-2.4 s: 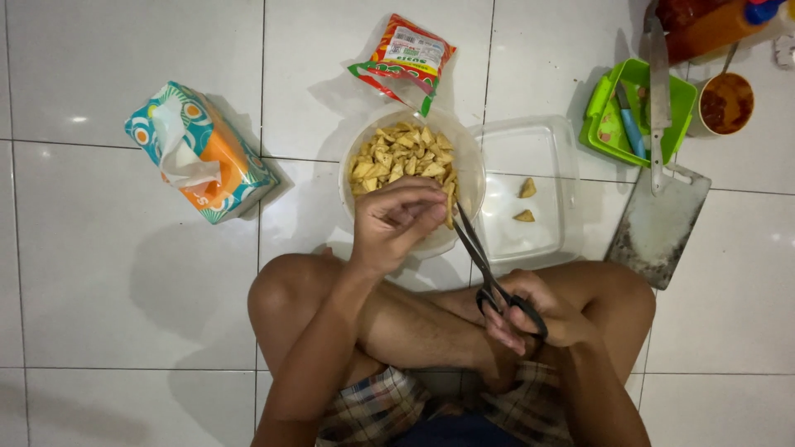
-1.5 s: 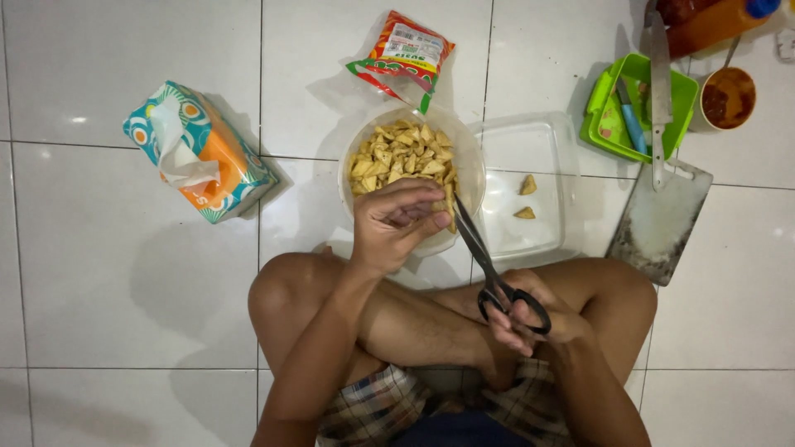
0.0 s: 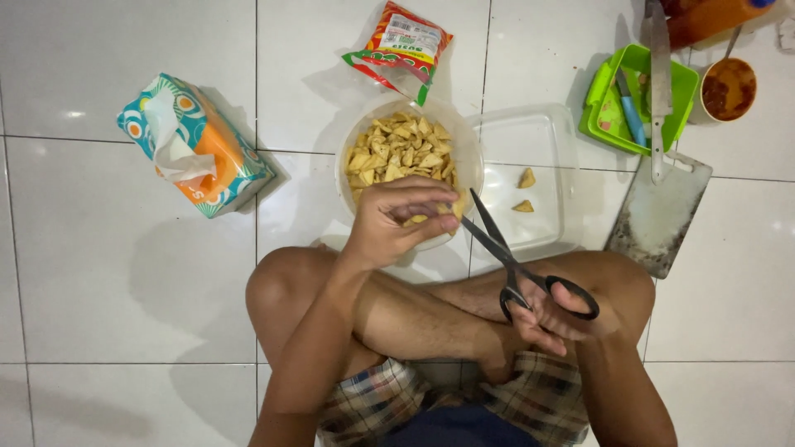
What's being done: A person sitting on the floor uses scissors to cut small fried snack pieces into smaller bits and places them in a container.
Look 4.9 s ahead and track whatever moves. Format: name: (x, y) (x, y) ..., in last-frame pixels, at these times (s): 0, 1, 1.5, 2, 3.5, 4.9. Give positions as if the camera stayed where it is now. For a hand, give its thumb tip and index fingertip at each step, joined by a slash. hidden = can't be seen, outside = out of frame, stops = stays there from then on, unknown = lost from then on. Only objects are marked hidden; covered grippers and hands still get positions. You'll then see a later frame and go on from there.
black-handled scissors: (511, 263) (517, 264) (517, 264) (573, 242) (499, 184) (490, 174)
triangular fried snack piece: (458, 205) (457, 207) (460, 209) (461, 189) (480, 180) (480, 180)
left hand: (453, 228)/(454, 196) (456, 234)/(457, 197) (460, 235)/(463, 199) (457, 217)/(464, 173) (406, 172)/(408, 167) (423, 169)/(419, 153)
right hand: (569, 289)/(533, 307) (574, 291)/(532, 316) (575, 289)/(535, 314) (557, 287)/(555, 279) (454, 205)/(478, 195) (479, 206)/(468, 207)

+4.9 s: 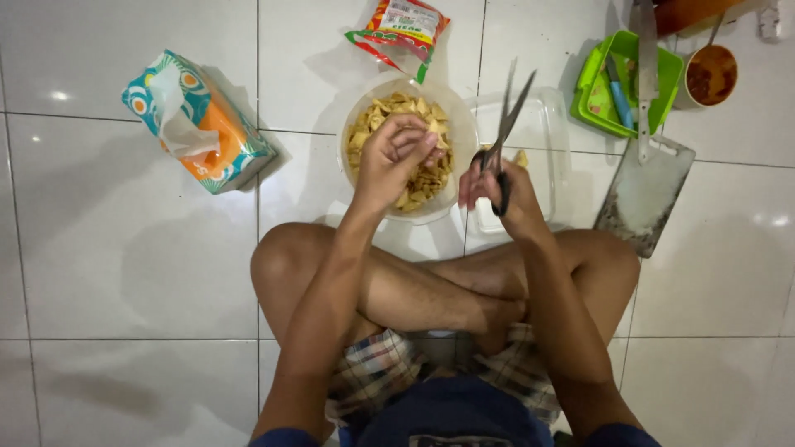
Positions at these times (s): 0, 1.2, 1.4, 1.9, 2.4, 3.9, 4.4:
black-handled scissors: (498, 147) (482, 199) (483, 201) (488, 207) stops
triangular fried snack piece: (436, 132) (436, 130) (435, 132) (434, 135) (437, 141) (445, 150) (446, 150)
left hand: (433, 143)/(429, 127) (425, 138)/(423, 117) (427, 142)/(425, 123) (434, 150)/(431, 127) (438, 156)/(435, 131) (445, 159)/(443, 138) (448, 164)/(443, 139)
right hand: (488, 177)/(476, 181) (503, 224)/(499, 245) (503, 228)/(499, 248) (509, 233)/(504, 254) (516, 228)/(507, 253) (507, 235)/(518, 257) (518, 227)/(516, 256)

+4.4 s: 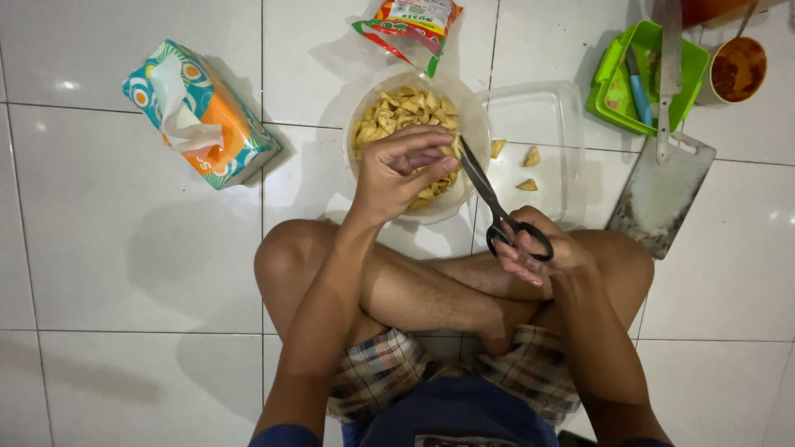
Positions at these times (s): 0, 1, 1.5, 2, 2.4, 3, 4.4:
black-handled scissors: (497, 210) (514, 212) (516, 218) (520, 218) (523, 211) (508, 217) (511, 202)
triangular fried snack piece: (452, 148) (457, 166) (456, 167) (459, 164) (460, 163) (457, 163) (461, 153)
left hand: (454, 162)/(450, 136) (456, 186)/(462, 154) (455, 191)/(462, 153) (456, 173)/(463, 153) (455, 171)/(460, 150) (453, 161)/(456, 146) (454, 156)/(455, 139)
right hand: (524, 229)/(521, 257) (561, 216)/(540, 261) (565, 221)/(543, 262) (564, 231)/(547, 262) (571, 225)/(549, 265) (548, 230)/(531, 262) (554, 216)/(531, 254)

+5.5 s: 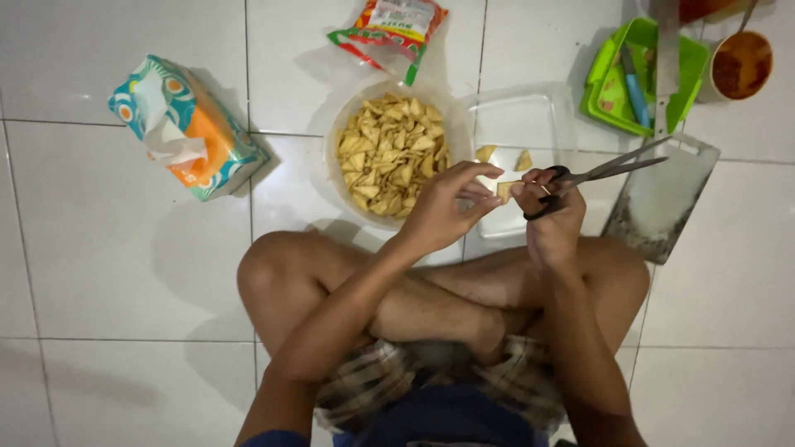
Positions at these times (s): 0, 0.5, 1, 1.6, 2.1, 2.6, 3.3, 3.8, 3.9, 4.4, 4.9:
black-handled scissors: (576, 180) (539, 145) (506, 189) (465, 222) (469, 231) (469, 235) (471, 243) (473, 247) (476, 248) (480, 240) (479, 240)
triangular fried snack piece: (507, 190) (500, 174) (492, 155) stops
triangular fried snack piece: hidden hidden (438, 143) (421, 161) (414, 153) (411, 154) (410, 167) (411, 170) (412, 172) (416, 173) (424, 176)
left hand: (496, 200)/(501, 171) (420, 153)/(422, 137) (432, 152)/(432, 130) (405, 162)/(412, 144) (405, 157)/(403, 134) (408, 171)/(405, 152) (411, 187)/(405, 161) (411, 192)/(408, 166) (412, 194)/(409, 169) (417, 197)/(415, 172) (420, 189)/(420, 172)
right hand: (518, 184)/(547, 183) (509, 158)/(524, 154) (514, 221)/(484, 224) (483, 262)/(454, 263) (490, 271)/(470, 271) (501, 273)/(474, 274) (500, 285)/(486, 293) (507, 285)/(494, 292) (512, 279)/(496, 290) (520, 269)/(502, 283) (515, 268)/(501, 288)

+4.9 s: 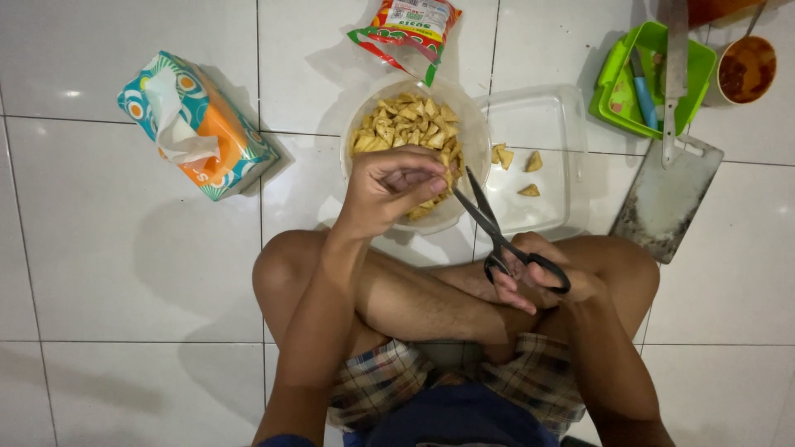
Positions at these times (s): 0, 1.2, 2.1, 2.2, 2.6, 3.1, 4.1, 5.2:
black-handled scissors: (498, 238) (517, 248) (548, 249) (546, 245) (535, 244) (534, 242) (537, 254) (534, 250)
triangular fried snack piece: (445, 174) (505, 181) (539, 219) (539, 222) (529, 226) (534, 199) (500, 172) (501, 175)
left hand: (441, 187)/(441, 169) (482, 196)/(480, 170) (510, 203)/(509, 166) (509, 205)/(507, 161) (507, 195)/(508, 167) (501, 194)/(511, 166) (473, 168)/(478, 148) (476, 172)/(480, 153)
right hand: (536, 266)/(519, 286) (537, 276)/(536, 298) (582, 275)/(553, 294) (582, 275)/(548, 293) (565, 268)/(541, 289) (551, 264)/(545, 293) (565, 279)/(561, 305) (562, 277)/(564, 305)

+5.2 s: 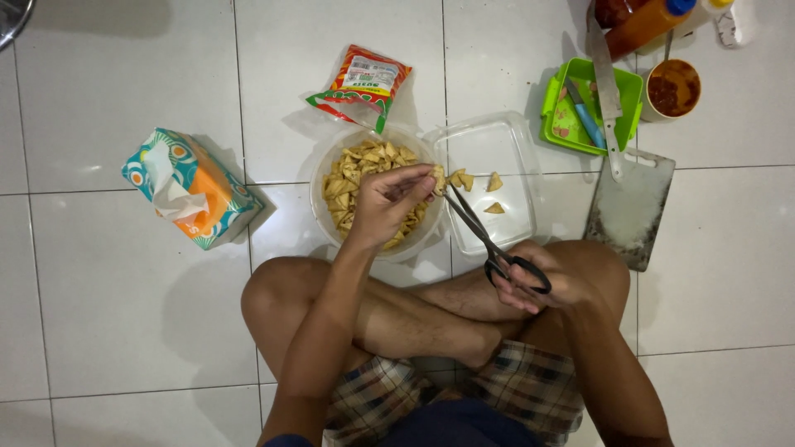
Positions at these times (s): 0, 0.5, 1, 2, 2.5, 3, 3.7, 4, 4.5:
black-handled scissors: (489, 245) (490, 249) (488, 246) (519, 227) (514, 189) (494, 191) (458, 249) (467, 253) (472, 252)
triangular fried snack piece: (437, 179) (440, 180) (442, 190) (450, 192) (482, 196) (476, 185) stops
left hand: (430, 183)/(432, 168) (434, 184)/(433, 167) (430, 189)/(437, 180) (442, 193)/(446, 178) (416, 203)/(414, 186) (351, 199)/(349, 188) (405, 200)/(401, 180) (410, 202)/(406, 184) (417, 205)/(412, 188)
right hand: (513, 264)/(524, 292) (506, 269)/(514, 295) (509, 265)/(512, 294) (497, 262)/(500, 259) (484, 202)/(500, 196) (454, 209)/(474, 208) (480, 275)/(477, 289) (492, 272)/(490, 293) (499, 268)/(498, 290)

